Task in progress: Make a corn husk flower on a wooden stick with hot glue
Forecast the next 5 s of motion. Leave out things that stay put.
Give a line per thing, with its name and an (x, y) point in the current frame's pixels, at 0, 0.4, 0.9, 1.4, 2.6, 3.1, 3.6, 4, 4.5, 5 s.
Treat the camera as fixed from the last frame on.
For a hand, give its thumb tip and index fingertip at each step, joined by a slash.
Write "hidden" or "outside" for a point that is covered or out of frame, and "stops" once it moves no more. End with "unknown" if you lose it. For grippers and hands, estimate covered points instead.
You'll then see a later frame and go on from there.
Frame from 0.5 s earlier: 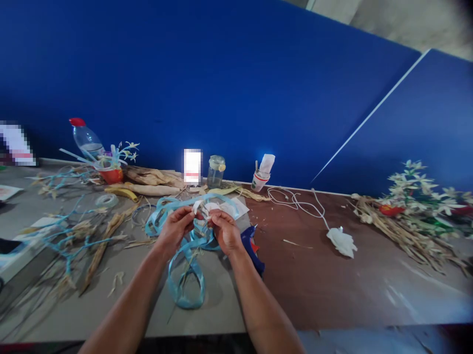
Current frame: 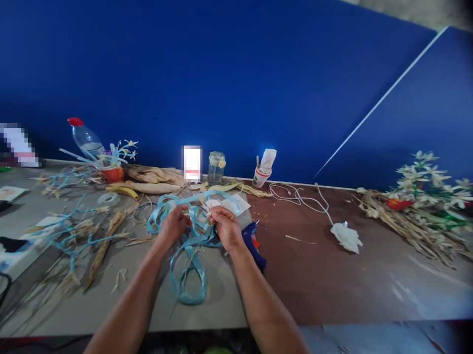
left hand: (191, 217)/(192, 209) (203, 217)/(206, 213) (206, 218)/(202, 222) (207, 222)/(203, 228) (208, 220)/(207, 221) (208, 218)/(207, 219) (205, 218)/(202, 220) (206, 223)/(201, 228) stops
right hand: (213, 215)/(212, 216) (211, 215)/(210, 219) (212, 214)/(211, 218) (207, 217)/(205, 220) (213, 209)/(216, 226) (209, 212)/(210, 227) (216, 208)/(217, 228) (209, 216)/(203, 213) (205, 218)/(204, 223) (211, 213)/(212, 221)

